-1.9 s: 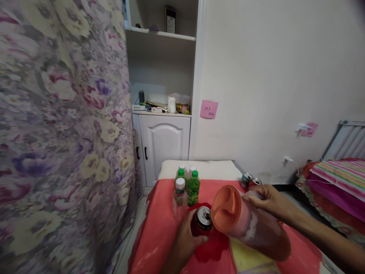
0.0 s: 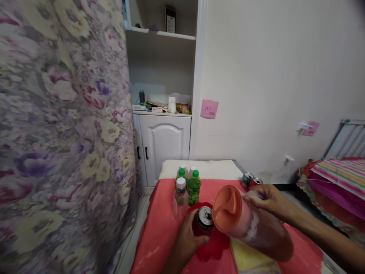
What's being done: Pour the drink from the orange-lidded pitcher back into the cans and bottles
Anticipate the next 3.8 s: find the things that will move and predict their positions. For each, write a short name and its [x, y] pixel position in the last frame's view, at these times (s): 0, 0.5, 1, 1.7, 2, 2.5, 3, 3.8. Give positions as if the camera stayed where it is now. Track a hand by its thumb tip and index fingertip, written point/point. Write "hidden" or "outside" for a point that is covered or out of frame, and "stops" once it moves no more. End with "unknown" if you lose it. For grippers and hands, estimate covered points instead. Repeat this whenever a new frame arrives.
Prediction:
orange-lidded pitcher: [250, 223] [250, 223] [250, 223] [249, 224] [248, 226] [249, 219] [253, 204] [248, 207]
left hand: [209, 241]/[205, 209] [209, 241]/[204, 210] [209, 241]/[204, 210] [209, 241]/[205, 210] [208, 240]/[203, 209] [209, 238]/[203, 209] [203, 229]/[195, 205] [207, 227]/[199, 205]
right hand: [243, 195]/[259, 203] [242, 195]/[259, 204] [242, 196]/[261, 203] [243, 197]/[260, 204] [246, 198]/[264, 208] [268, 189]/[280, 208] [282, 196]/[287, 213] [274, 204]/[274, 217]

